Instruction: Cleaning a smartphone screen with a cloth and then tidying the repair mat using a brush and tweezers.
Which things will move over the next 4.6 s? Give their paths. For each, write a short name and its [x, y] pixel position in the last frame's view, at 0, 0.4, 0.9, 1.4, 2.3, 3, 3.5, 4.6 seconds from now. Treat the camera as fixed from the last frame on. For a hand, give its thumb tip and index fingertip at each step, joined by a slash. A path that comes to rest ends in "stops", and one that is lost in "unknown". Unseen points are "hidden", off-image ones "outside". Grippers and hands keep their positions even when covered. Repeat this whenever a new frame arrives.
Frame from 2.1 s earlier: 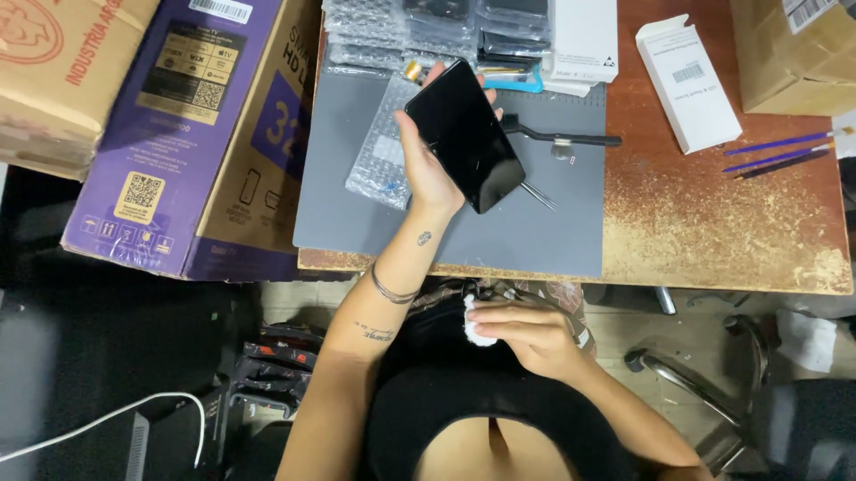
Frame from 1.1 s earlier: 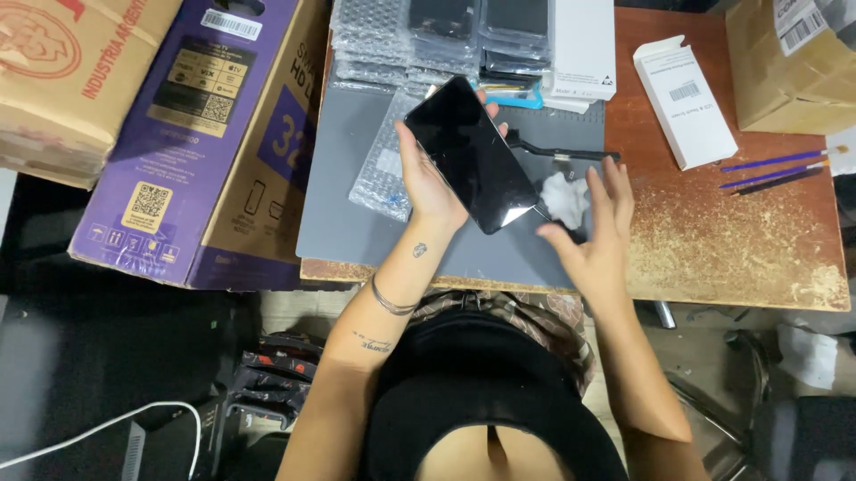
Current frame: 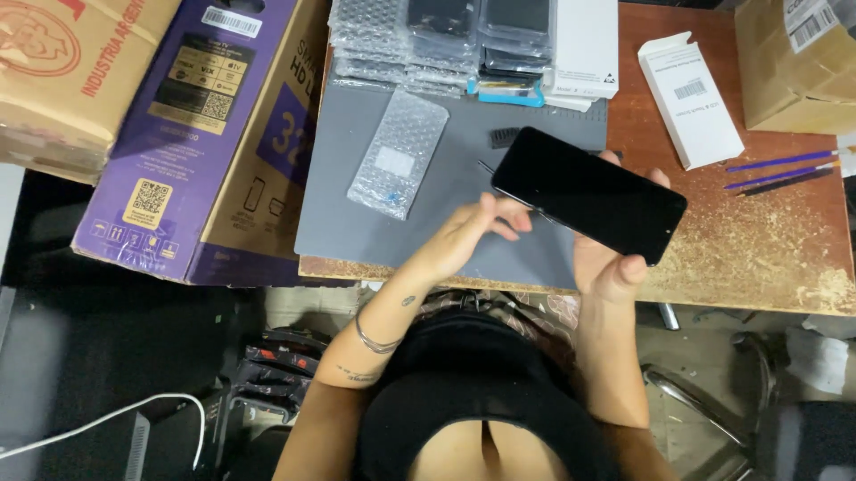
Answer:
black smartphone screen: [588, 196] [645, 204] [696, 228] [609, 269] [526, 271] [514, 239] [491, 209] [486, 176]
bubble wrap sleeve: [399, 154] [423, 144] [441, 163] [444, 169] [460, 166] [496, 199] [498, 194] [486, 176]
white screen box with barcode: [690, 102] [690, 102] [690, 102] [690, 102] [690, 102] [690, 102] [690, 102] [641, 211]
left hand: [486, 194]/[532, 219] [436, 178]/[399, 101] [444, 171]/[398, 105] [424, 144]/[439, 134] [449, 151]/[449, 144] [482, 188]/[498, 174] [497, 208]/[508, 178] [419, 202]/[491, 137]
right hand: [637, 259]/[663, 171] [680, 280]/[725, 182] [724, 326]/[792, 209] [597, 358]/[689, 293] [562, 336]/[542, 340] [546, 310]/[566, 276] [528, 260]/[571, 174] [673, 275]/[705, 174]

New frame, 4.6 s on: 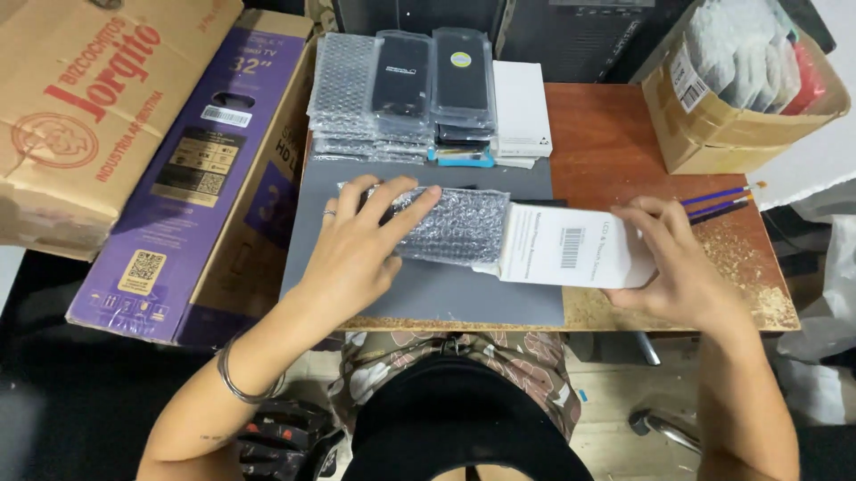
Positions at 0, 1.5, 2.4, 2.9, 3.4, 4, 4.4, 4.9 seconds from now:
white screen box with barcode: [572, 247] [491, 289] [479, 325] [483, 320] [469, 336] [477, 316] [529, 237] [513, 102]
left hand: [382, 251]/[433, 193] [462, 360]/[475, 208] [458, 346]/[478, 296] [444, 330]/[486, 290] [442, 336]/[478, 307] [465, 336]/[480, 275] [408, 273]/[405, 304] [336, 270]/[340, 306]
right hand: [607, 300]/[616, 213] [475, 317]/[522, 259] [467, 335]/[516, 279] [476, 333]/[518, 273] [462, 342]/[491, 284] [472, 322]/[498, 270] [509, 280]/[552, 226] [495, 99]/[531, 93]

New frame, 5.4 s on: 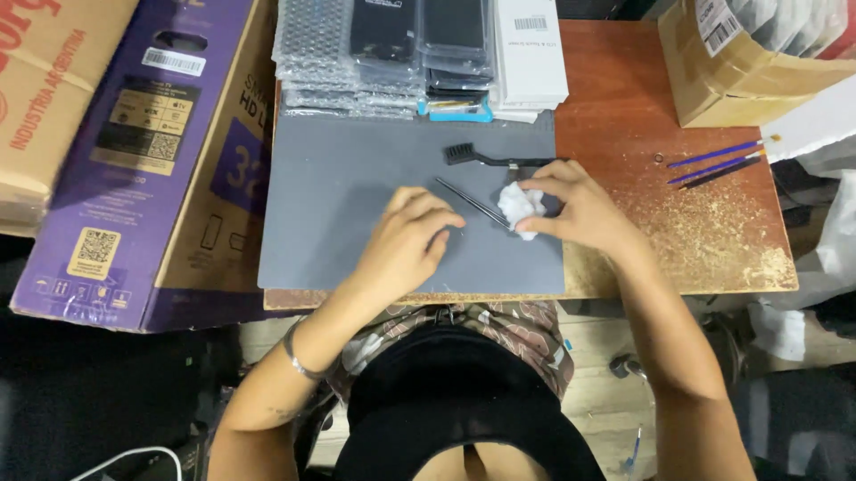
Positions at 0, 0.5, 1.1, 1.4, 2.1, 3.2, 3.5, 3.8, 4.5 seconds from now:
white cleaning cloth: [520, 208] [622, 132] [605, 102] stops
black cleaning brush: [503, 162] [503, 162] [558, 151] [678, 153] [738, 220] [603, 273] [568, 155] [585, 255] [545, 171]
metal tweezers: [473, 203] [487, 208] [520, 156] [531, 151] [614, 157] [606, 147] stops
left hand: [440, 233]/[459, 228] [474, 213]/[490, 206] [500, 175]/[507, 159] [515, 182]/[519, 165] [595, 144]/[625, 141] [318, 202]/[312, 170] [288, 198]/[272, 172] [285, 192]/[267, 165] [294, 201]/[268, 175]
right hand: [519, 225]/[524, 189] [636, 130]/[638, 120] [599, 161]/[599, 151] [715, 190]/[710, 182] [756, 247]/[739, 249] [648, 271]/[626, 266] [595, 168]/[580, 158] [636, 259]/[616, 248] [574, 189]/[565, 185]

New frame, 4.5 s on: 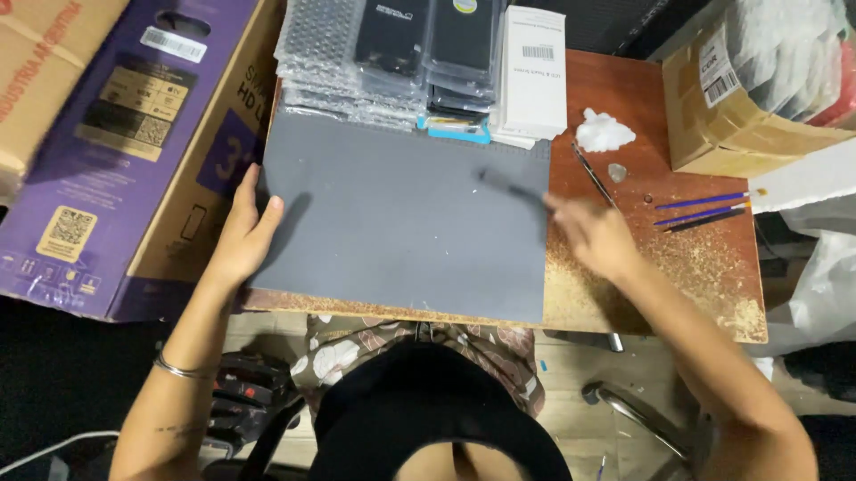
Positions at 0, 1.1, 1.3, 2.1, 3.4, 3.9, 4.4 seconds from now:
black cleaning brush: [532, 196] [469, 226] [432, 265] [378, 245] [286, 211] [307, 139] [319, 304]
left hand: [276, 198]/[253, 167] [259, 199]/[245, 174] [248, 196]/[245, 173] [216, 219]/[234, 182] [131, 202]/[226, 175] [149, 195]/[229, 171] [145, 200]/[227, 173]
right hand: [558, 218]/[551, 213] [511, 266]/[477, 229] [470, 300]/[437, 266] [412, 267]/[384, 246] [325, 218]/[290, 211] [337, 158]/[301, 142] [356, 292]/[318, 297]

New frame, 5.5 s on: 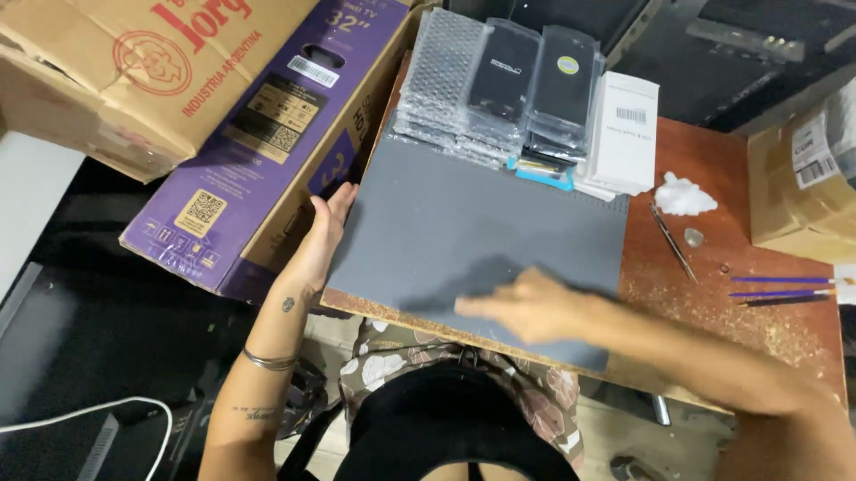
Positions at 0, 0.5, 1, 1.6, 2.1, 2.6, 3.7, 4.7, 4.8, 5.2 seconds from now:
black cleaning brush: [452, 309] [474, 280] [528, 191] [525, 341] [517, 344] [598, 209] [587, 309] [660, 236] [655, 250] [643, 424]
left hand: [311, 196]/[349, 181] [316, 197]/[351, 182] [323, 200]/[355, 185] [327, 201]/[355, 185] [335, 202]/[359, 184] [337, 201]/[360, 184] [345, 200]/[365, 182] [345, 207]/[364, 188] [345, 206]/[363, 188] [355, 207]/[364, 188]
right hand: [493, 313]/[455, 306] [514, 286]/[482, 279] [556, 210]/[531, 194] [564, 346]/[533, 338] [562, 352]/[535, 344] [631, 225]/[611, 209] [637, 334]/[607, 310] [691, 265]/[676, 247] [685, 282]/[671, 264] [689, 455]/[668, 430]

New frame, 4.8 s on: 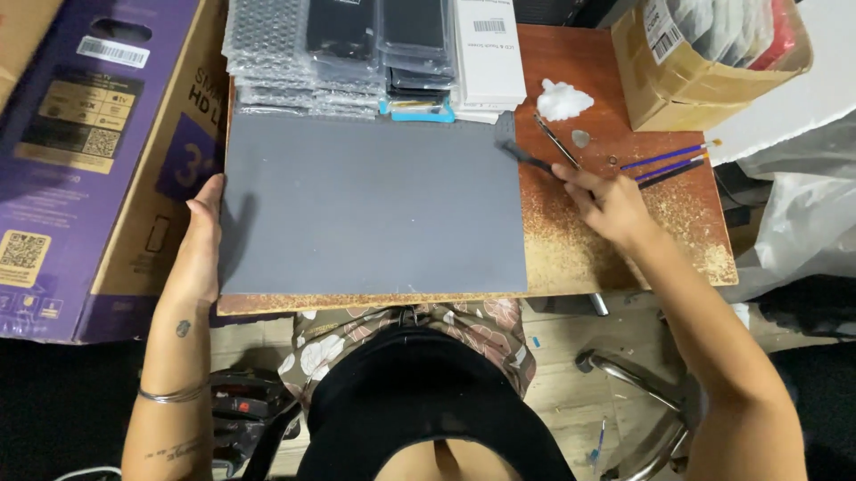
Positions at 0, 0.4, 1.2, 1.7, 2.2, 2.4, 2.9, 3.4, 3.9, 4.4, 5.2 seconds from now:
black cleaning brush: [546, 166] [566, 332] [397, 244] [500, 183] [511, 176] stops
metal tweezers: [562, 146] [562, 146] [562, 146] [562, 146] [563, 146] [571, 143] [584, 144] [447, 203] [440, 194] [445, 192] [448, 193]
left hand: [186, 201]/[216, 176] [193, 200]/[217, 175] [184, 203]/[216, 176] [197, 202]/[220, 176] [212, 198]/[226, 174] [220, 196]/[229, 173] [225, 192]/[230, 172] [220, 198]/[221, 173] [227, 200]/[223, 176] stops
right hand: [574, 189]/[558, 175] [604, 347]/[582, 331] [417, 267]/[393, 251] [511, 205]/[509, 180] [571, 161]/[579, 157] [580, 157]/[583, 160] [578, 169]/[582, 180] [438, 227]/[433, 216] [445, 192]/[444, 203] [449, 188]/[448, 203] [452, 186]/[450, 201]

